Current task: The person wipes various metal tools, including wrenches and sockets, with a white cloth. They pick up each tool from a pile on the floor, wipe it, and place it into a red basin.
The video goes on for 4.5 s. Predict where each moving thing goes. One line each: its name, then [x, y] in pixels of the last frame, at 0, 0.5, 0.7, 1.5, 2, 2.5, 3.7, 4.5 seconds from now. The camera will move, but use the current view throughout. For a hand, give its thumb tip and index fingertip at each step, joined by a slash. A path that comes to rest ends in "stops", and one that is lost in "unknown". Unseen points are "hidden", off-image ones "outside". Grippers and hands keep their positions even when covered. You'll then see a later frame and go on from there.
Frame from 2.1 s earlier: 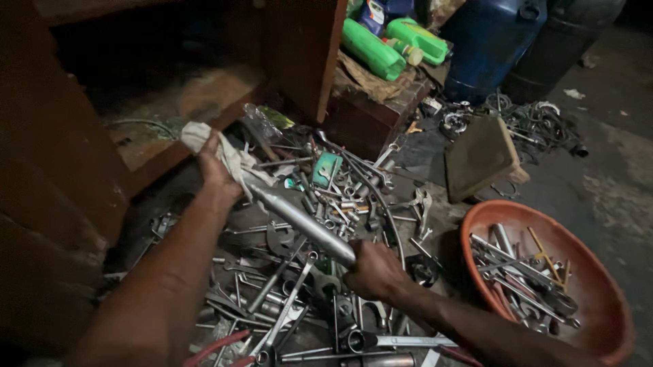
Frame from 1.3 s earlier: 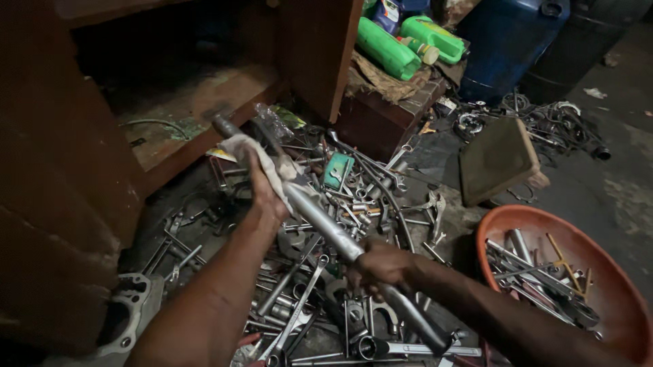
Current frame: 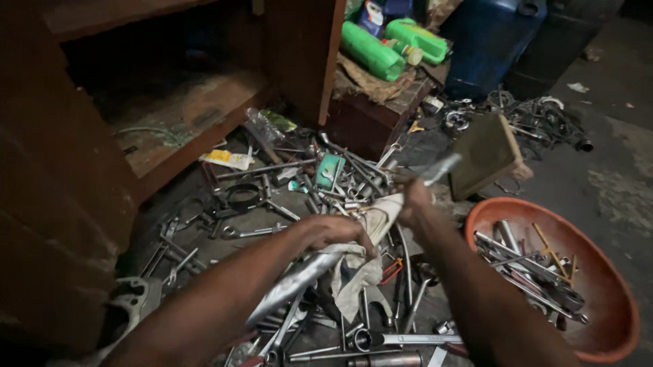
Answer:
white cloth: [362, 255] [338, 211] [348, 231] [260, 231] [240, 213] [258, 205] [273, 166] [276, 189]
long steel bar: [352, 243] [378, 204] [394, 213] [479, 202] [583, 246] [563, 284] [562, 266] [562, 266]
left hand: [369, 254]/[373, 255] [310, 225]/[313, 209] [312, 261]/[309, 252] [250, 214]/[240, 197] [234, 175]/[239, 185] [263, 169]/[256, 177] [243, 154]/[259, 147] [254, 163]/[278, 165]
right hand: [399, 176]/[397, 179] [434, 171]/[431, 173] [444, 170]/[441, 173] [507, 169]/[500, 174] [563, 195]/[559, 202] [563, 244]/[565, 252] [382, 271]/[377, 252] [408, 273]/[399, 266]

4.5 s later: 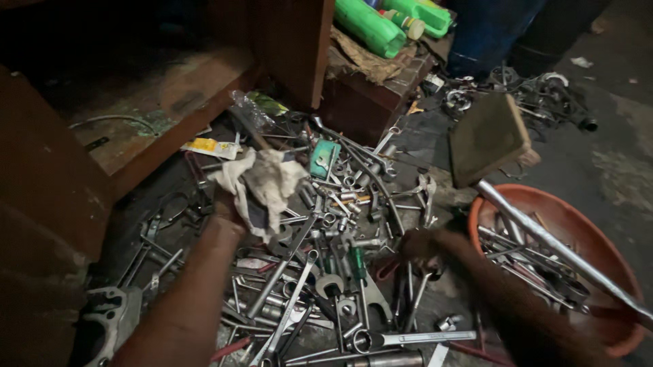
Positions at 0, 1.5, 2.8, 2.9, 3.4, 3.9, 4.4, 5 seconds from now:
white cloth: [261, 187] [249, 192] [292, 203] [307, 202] [316, 222] [323, 218] [318, 225] [307, 225]
small steel wrench: hidden [327, 239] [341, 197] [360, 188] [379, 190] [350, 221] [341, 227] [339, 217]
left hand: [235, 159]/[263, 159] [246, 171]/[255, 172] [293, 184]/[297, 181] [306, 198]/[308, 188] [317, 205]/[322, 196] [324, 215]/[329, 203] [327, 229]/[332, 217] [319, 210]/[324, 198]
right hand: [409, 267]/[398, 259] [355, 246]/[361, 248] [370, 195]/[366, 204] [385, 179]/[378, 187] [394, 179]/[382, 185] [355, 226]/[356, 228] [356, 231]/[347, 230] [350, 217]/[343, 223]

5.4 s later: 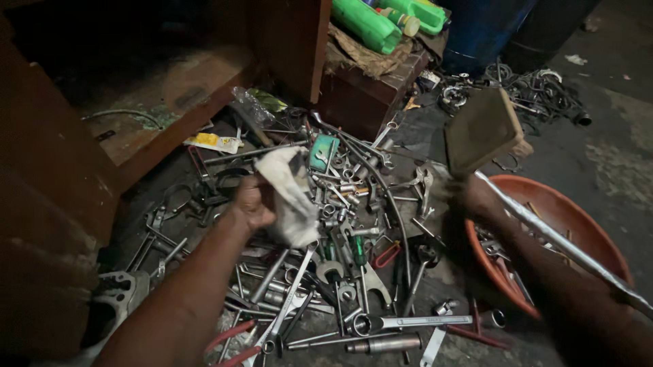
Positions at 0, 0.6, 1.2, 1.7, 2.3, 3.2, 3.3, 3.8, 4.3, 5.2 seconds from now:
white cloth: [289, 196] [284, 166] [286, 213] [330, 257] [355, 253] [308, 215] [310, 219] [293, 196] [275, 195] [265, 162]
green-handled screwdriver: [361, 263] [360, 261] [375, 219] [359, 214] [390, 206] [384, 213] [373, 211] [317, 211] [295, 215] [318, 203]
left hand: [275, 166]/[295, 166] [291, 140]/[307, 141] [312, 182]/[321, 189] [354, 225]/[358, 228] [386, 213]/[395, 223] [300, 170]/[321, 197] [311, 175]/[325, 202] [302, 171]/[307, 178] [258, 151]/[280, 160] [289, 137]/[283, 157]
right hand: [446, 198]/[443, 193] [352, 257]/[366, 258] [373, 218]/[371, 222] [362, 179]/[358, 192] [390, 194]/[394, 194] [374, 210]/[368, 217] [362, 227]/[360, 230] [311, 233]/[323, 220] [295, 234]/[300, 233] [331, 226]/[334, 222]

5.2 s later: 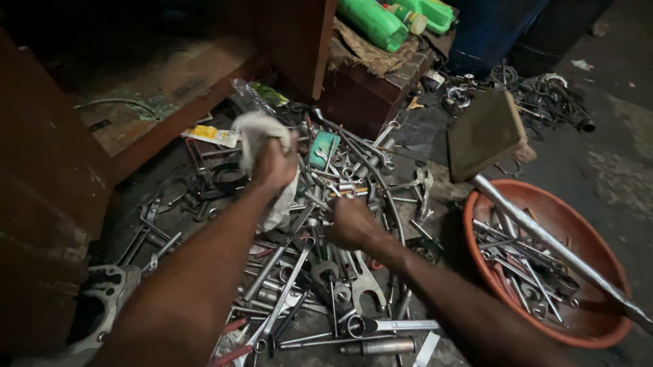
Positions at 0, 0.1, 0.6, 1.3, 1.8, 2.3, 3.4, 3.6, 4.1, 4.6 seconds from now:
white cloth: [265, 158] [278, 150] [247, 181] [272, 176] [280, 202] [326, 212] [305, 206] [300, 212] [280, 206] [269, 207]
green-handled screwdriver: [318, 203] [333, 201] [477, 193] [529, 266] stops
flat slotted fork wrench: [360, 273] [360, 273] [360, 273] [360, 264] [352, 259] [380, 234] [323, 230] [310, 242] [301, 245] [333, 269]
left hand: [290, 133]/[283, 153] [301, 139]/[292, 158] [238, 132]/[254, 144] [239, 138]/[259, 137] [264, 184]/[278, 177] [326, 197]/[335, 191] [290, 170]/[295, 182] [280, 168]/[289, 175] [269, 167]/[277, 168] [284, 176]/[279, 179]
right hand: [331, 226]/[334, 222] [352, 216]/[348, 215] [489, 229]/[495, 226] [363, 271]/[373, 265] [373, 274]/[380, 273] [380, 217]/[376, 225] [323, 232]/[329, 226] [318, 238]/[321, 229] [321, 233]/[322, 232] [356, 226]/[355, 221]

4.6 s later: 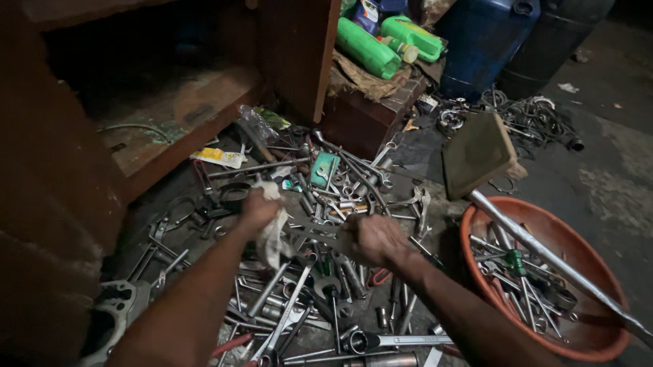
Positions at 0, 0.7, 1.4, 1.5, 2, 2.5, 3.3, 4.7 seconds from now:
white cloth: [270, 224] [335, 245] [227, 230] [220, 235] [318, 248] [323, 262] [361, 213] [362, 205]
flat slotted fork wrench: [324, 240] [349, 227] [383, 214] [376, 214] [366, 223] [348, 198] [343, 236] [307, 237]
left hand: [285, 194]/[280, 197] [333, 242]/[338, 237] [211, 222]/[214, 224] [218, 218]/[217, 225] [348, 220]/[338, 238] [354, 210]/[350, 224] [342, 259]/[334, 254] [286, 243]/[282, 238]
right hand: [353, 239]/[352, 235] [352, 230]/[360, 226] [399, 204]/[399, 201] [396, 207]/[397, 209] [363, 198]/[364, 197] [359, 213]/[333, 228] [361, 206]/[366, 203] [356, 226]/[359, 208]

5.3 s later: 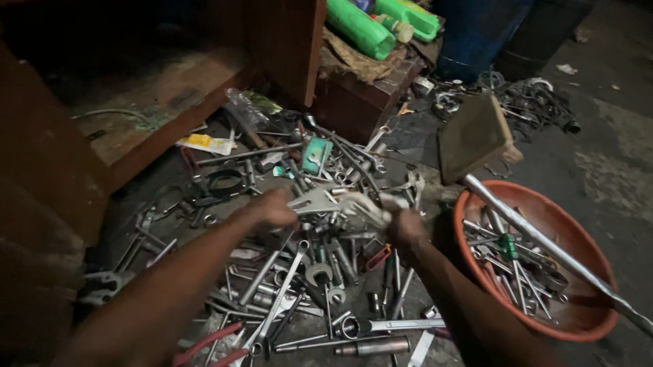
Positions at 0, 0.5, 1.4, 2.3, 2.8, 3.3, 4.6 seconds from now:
white cloth: [369, 209] [339, 236] [318, 178] [298, 219] [290, 210] [341, 222] [362, 247]
flat slotted fork wrench: [304, 204] [479, 242] [514, 284] stops
dark-handled screwdriver: [388, 277] [388, 277] [388, 277] [388, 277] [384, 257] [356, 197] [344, 227]
left hand: [296, 223]/[290, 222] [479, 226]/[464, 229] [283, 148]/[313, 166] [305, 211]/[316, 204] [288, 203]/[298, 202] [351, 195]/[356, 208] [353, 212]/[365, 227]
right hand: [382, 224]/[376, 210] [344, 238]/[341, 234] [357, 178]/[348, 196] [364, 244]/[363, 221] [371, 225]/[376, 217] [357, 174]/[357, 181] [352, 161]/[364, 181]

